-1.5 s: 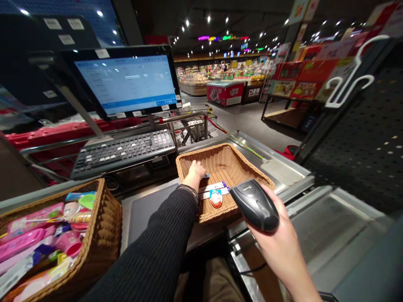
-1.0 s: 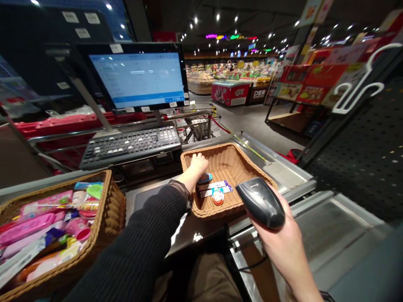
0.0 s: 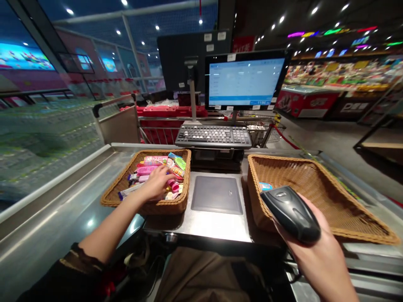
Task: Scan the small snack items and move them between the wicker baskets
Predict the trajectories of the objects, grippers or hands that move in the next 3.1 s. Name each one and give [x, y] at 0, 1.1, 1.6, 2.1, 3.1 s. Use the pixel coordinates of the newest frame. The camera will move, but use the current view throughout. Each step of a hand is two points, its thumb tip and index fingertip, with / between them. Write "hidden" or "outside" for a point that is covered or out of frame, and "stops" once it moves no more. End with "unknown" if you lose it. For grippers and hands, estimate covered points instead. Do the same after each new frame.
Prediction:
black handheld barcode scanner: [292, 213] [289, 212] [247, 207] [236, 206] [236, 207]
short pink candy tube: [173, 185] [178, 174] [212, 175] [216, 175] [217, 174]
left hand: [166, 183]/[175, 179] [174, 178]/[178, 172] [203, 177]/[210, 167] [208, 174]/[214, 168] [209, 172]/[215, 166]
right hand: [277, 219]/[290, 197] [276, 219]/[289, 193] [250, 219]/[247, 199] [242, 218]/[237, 202] [244, 219]/[239, 200]

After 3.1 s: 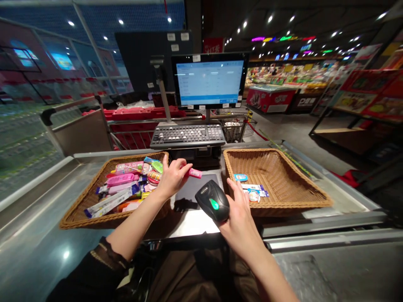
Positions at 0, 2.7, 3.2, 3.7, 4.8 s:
black handheld barcode scanner: [212, 202] [331, 213] [282, 206] [258, 203] [210, 197]
short pink candy tube: [194, 173] [246, 181] stops
long pink candy case: [121, 179] [121, 179] [121, 179] [123, 180] [185, 174]
left hand: [187, 173]/[192, 166] [240, 167]/[241, 165] [127, 180]/[129, 177] [123, 188]/[122, 177] [180, 175]/[185, 171]
right hand: [220, 211]/[214, 194] [309, 213]/[343, 195] [266, 209]/[289, 184] [246, 210]/[266, 179] [220, 207]/[213, 192]

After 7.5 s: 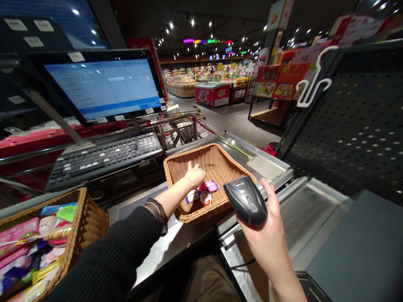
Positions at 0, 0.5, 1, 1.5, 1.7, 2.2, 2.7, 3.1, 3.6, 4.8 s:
black handheld barcode scanner: [246, 200] [208, 209] [146, 241] [112, 270] [112, 270] [114, 267] [130, 259] [131, 255] [209, 208] [241, 209]
white and purple snack stick: [16, 273] [16, 273] [16, 273] [28, 281] [28, 280] [110, 218] [121, 211] [123, 209] [173, 181] [200, 176]
left hand: [200, 179]/[201, 182] [96, 204]/[98, 205] outside outside outside [70, 248]/[75, 235] [91, 231]/[97, 219] [96, 227]/[102, 215] [157, 188]/[162, 182] [192, 175]/[195, 175]
right hand: [239, 208]/[243, 194] [203, 223]/[205, 205] [144, 257]/[144, 235] [121, 280]/[108, 267] [123, 280]/[104, 266] [130, 276]/[112, 261] [144, 268]/[131, 254] [145, 263]/[130, 245] [206, 222]/[209, 200] [241, 217]/[240, 200]

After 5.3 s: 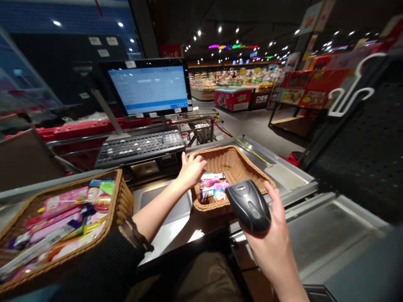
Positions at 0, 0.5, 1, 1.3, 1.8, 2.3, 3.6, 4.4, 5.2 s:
black handheld barcode scanner: [249, 206] [200, 213] [178, 221] [175, 222] [176, 221] [174, 212] [150, 221] [248, 195] [256, 197]
white and purple snack stick: [42, 247] [42, 247] [42, 247] [47, 242] [44, 230] [104, 202] [127, 194] [220, 167] [211, 176]
left hand: [204, 170]/[207, 168] [90, 217]/[96, 210] [29, 261]/[36, 253] [35, 259]/[40, 242] [27, 244]/[41, 226] [85, 215]/[98, 204] [112, 199]/[122, 191] [205, 169]/[207, 171] [215, 185]/[216, 184]
right hand: [242, 215]/[246, 199] [195, 225]/[197, 203] [173, 236]/[175, 216] [172, 236]/[172, 215] [174, 234]/[173, 212] [172, 224]/[173, 201] [159, 229]/[154, 211] [242, 204]/[246, 190] [252, 203]/[254, 195]

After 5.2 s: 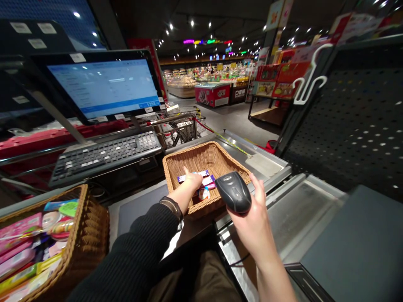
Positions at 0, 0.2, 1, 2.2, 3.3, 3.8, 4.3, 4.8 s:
black handheld barcode scanner: [234, 192] [234, 191] [169, 204] [108, 242] [89, 260] [121, 236] [224, 193] [248, 192]
white and purple snack stick: [193, 176] [193, 176] hidden [198, 189] stops
striped lollipop on white stick: [62, 227] [62, 227] hidden [45, 238] [59, 227] [95, 209] [195, 172] [213, 183]
left hand: [198, 184]/[200, 183] [200, 186]/[202, 183] [125, 222]/[129, 214] [20, 245]/[41, 234] [41, 229]/[66, 216] [80, 208]/[97, 198] [186, 173]/[189, 173] [208, 187]/[210, 179]
right hand: [231, 200]/[232, 191] [230, 199]/[231, 191] [163, 220]/[167, 201] [111, 256]/[108, 236] [100, 269]/[91, 255] [128, 249]/[124, 226] [216, 202]/[231, 173] [237, 197]/[256, 173]

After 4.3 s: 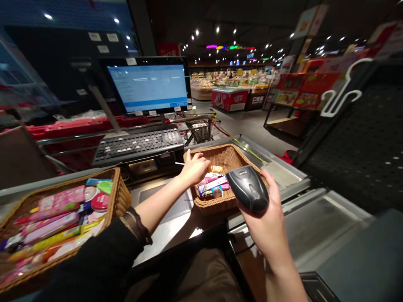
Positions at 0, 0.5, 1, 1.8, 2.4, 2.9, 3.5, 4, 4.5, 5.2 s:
black handheld barcode scanner: [248, 189] [270, 192] [265, 189] [194, 190] [128, 218] [130, 215] [159, 204] [163, 208] [164, 210] [251, 186]
striped lollipop on white stick: [215, 169] [227, 183] [231, 191] stops
pink candy stick with green tip: hidden hidden hidden hidden [68, 211] [69, 207] [131, 188] [144, 184] [144, 183] [204, 164]
left hand: [206, 169]/[208, 169] [223, 186]/[225, 179] [223, 192]/[225, 189] [151, 197]/[155, 193] [43, 224]/[61, 214] [45, 221]/[62, 209] [115, 189]/[125, 186] [131, 180]/[140, 180] [131, 178]/[141, 177] [195, 167]/[197, 164]
right hand: [240, 195]/[257, 171] [259, 195]/[279, 176] [255, 194]/[276, 175] [186, 202]/[193, 187] [129, 229]/[128, 212] [132, 226]/[129, 210] [162, 213]/[160, 199] [169, 217]/[165, 202] [171, 218]/[165, 204] [241, 193]/[254, 175]

